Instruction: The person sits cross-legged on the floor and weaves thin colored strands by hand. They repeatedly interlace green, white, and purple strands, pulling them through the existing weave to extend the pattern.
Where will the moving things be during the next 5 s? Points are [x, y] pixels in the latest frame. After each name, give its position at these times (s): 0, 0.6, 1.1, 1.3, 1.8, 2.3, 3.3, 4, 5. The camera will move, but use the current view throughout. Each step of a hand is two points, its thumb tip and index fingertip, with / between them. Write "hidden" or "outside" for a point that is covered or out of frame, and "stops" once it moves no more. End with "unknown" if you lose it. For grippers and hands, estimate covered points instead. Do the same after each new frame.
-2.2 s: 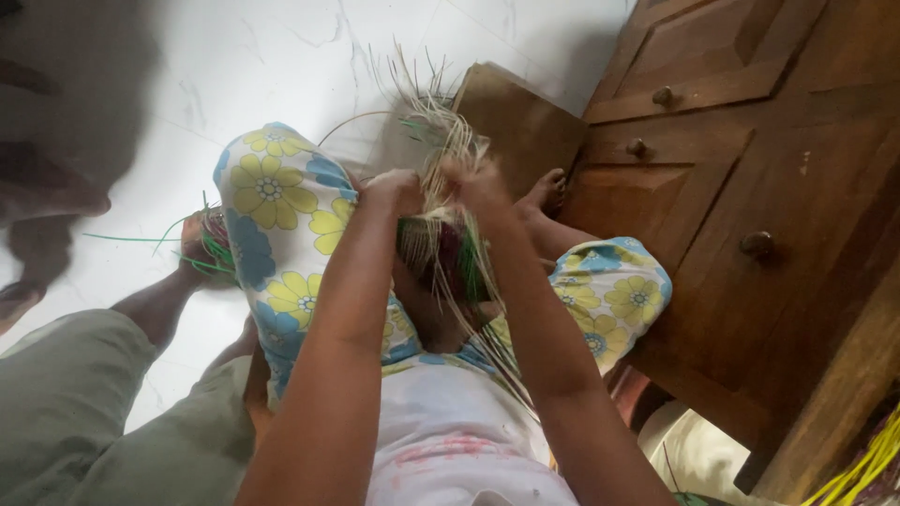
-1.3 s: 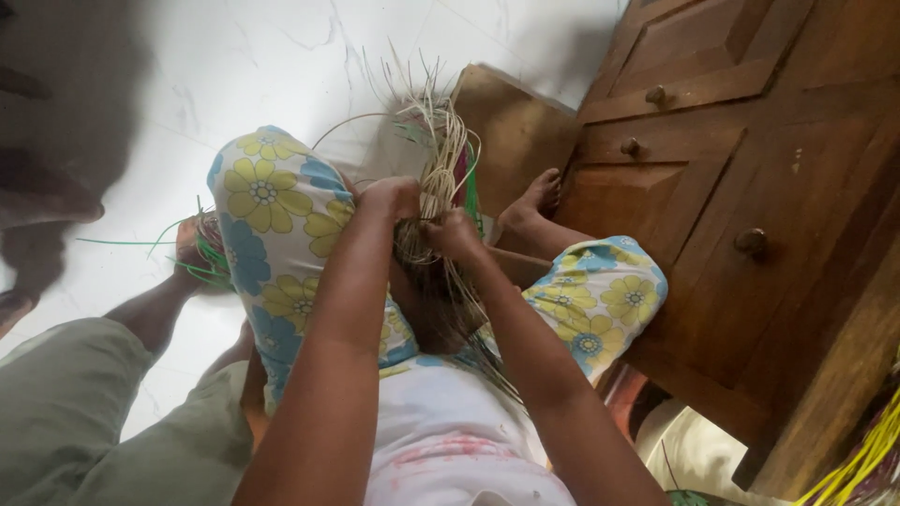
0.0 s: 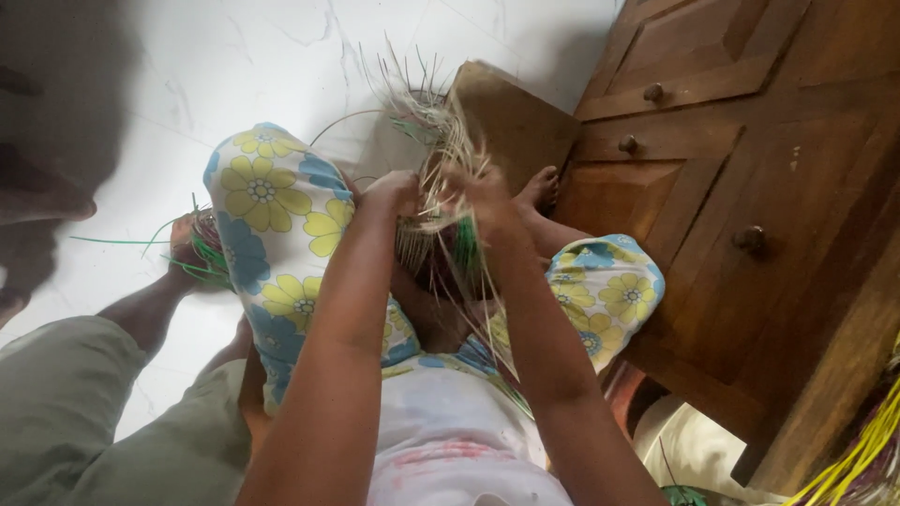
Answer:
left hand: [420, 206]/[414, 200] [423, 211]/[415, 208] [424, 207]/[416, 202] [416, 196]/[412, 199] [420, 207]/[413, 209] [428, 213]/[416, 195] stops
right hand: [455, 172]/[456, 180] [416, 196]/[432, 196] [449, 180]/[453, 199] [431, 194]/[439, 200] [423, 235]/[437, 240] [443, 174]/[454, 187] [445, 193]/[448, 201] [423, 233]/[435, 227] [424, 233]/[441, 237]

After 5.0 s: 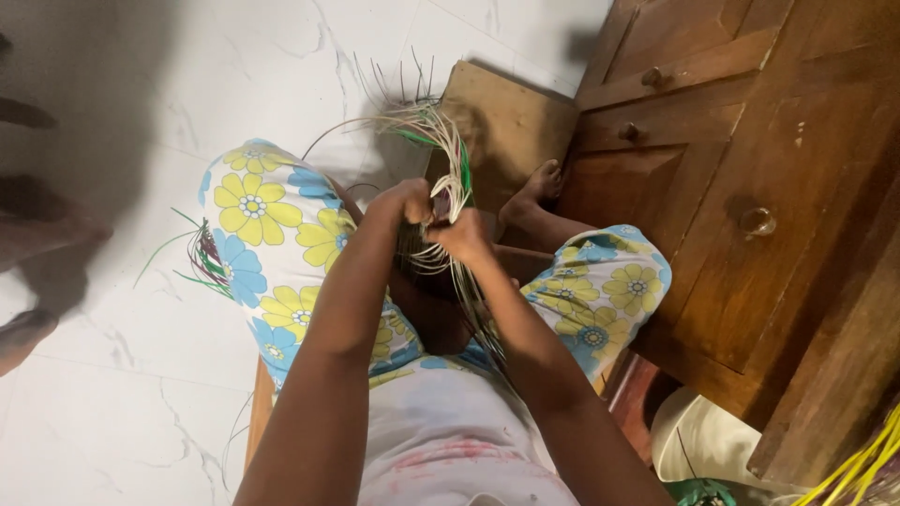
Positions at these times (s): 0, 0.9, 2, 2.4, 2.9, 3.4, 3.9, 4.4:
right hand: [426, 232]/[443, 234] [435, 220]/[440, 227] [423, 238]/[438, 239] [427, 235]/[440, 234] [430, 244]/[440, 247] [457, 182]/[464, 180] [452, 215]/[450, 207] [449, 222]/[456, 232]

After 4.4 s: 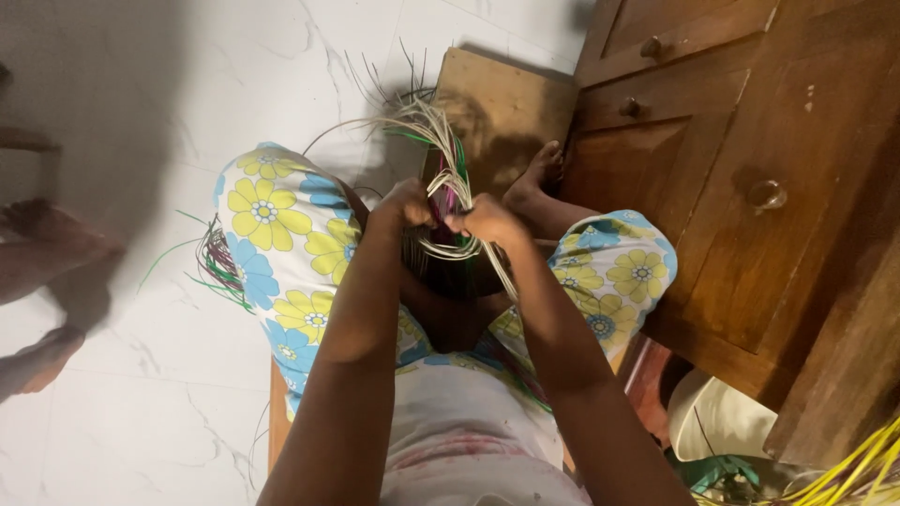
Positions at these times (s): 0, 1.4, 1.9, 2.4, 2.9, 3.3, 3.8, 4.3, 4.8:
right hand: [446, 220]/[454, 230] [436, 190]/[445, 184] [444, 193]/[451, 190] [432, 208]/[445, 201] [440, 235]/[449, 236] [457, 179]/[464, 180] [449, 232]/[449, 227] [450, 188]/[456, 204] [443, 217]/[446, 205]

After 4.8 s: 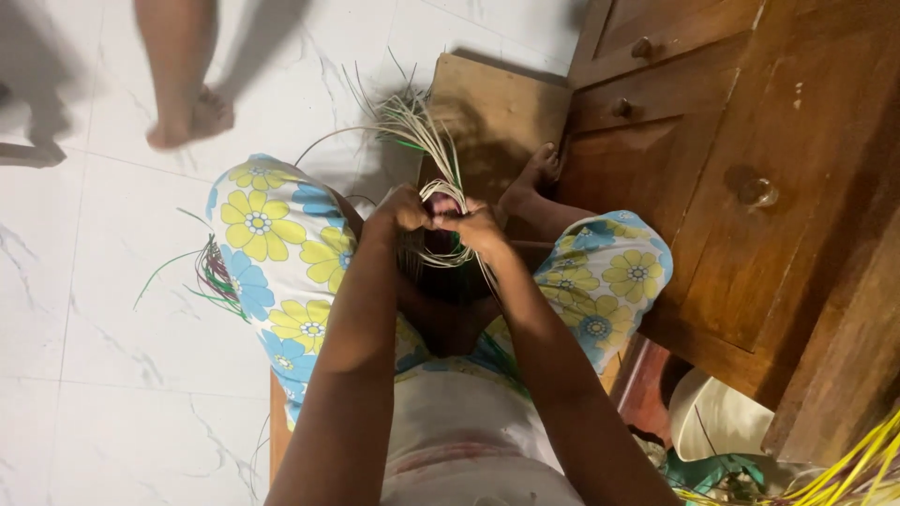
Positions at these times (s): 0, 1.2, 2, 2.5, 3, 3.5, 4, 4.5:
right hand: [440, 221]/[443, 208] [434, 238]/[449, 239] [458, 189]/[465, 192] [438, 224]/[452, 218] [444, 230]/[456, 232] [442, 218]/[450, 205] [433, 238]/[450, 240] [449, 239]/[460, 237]

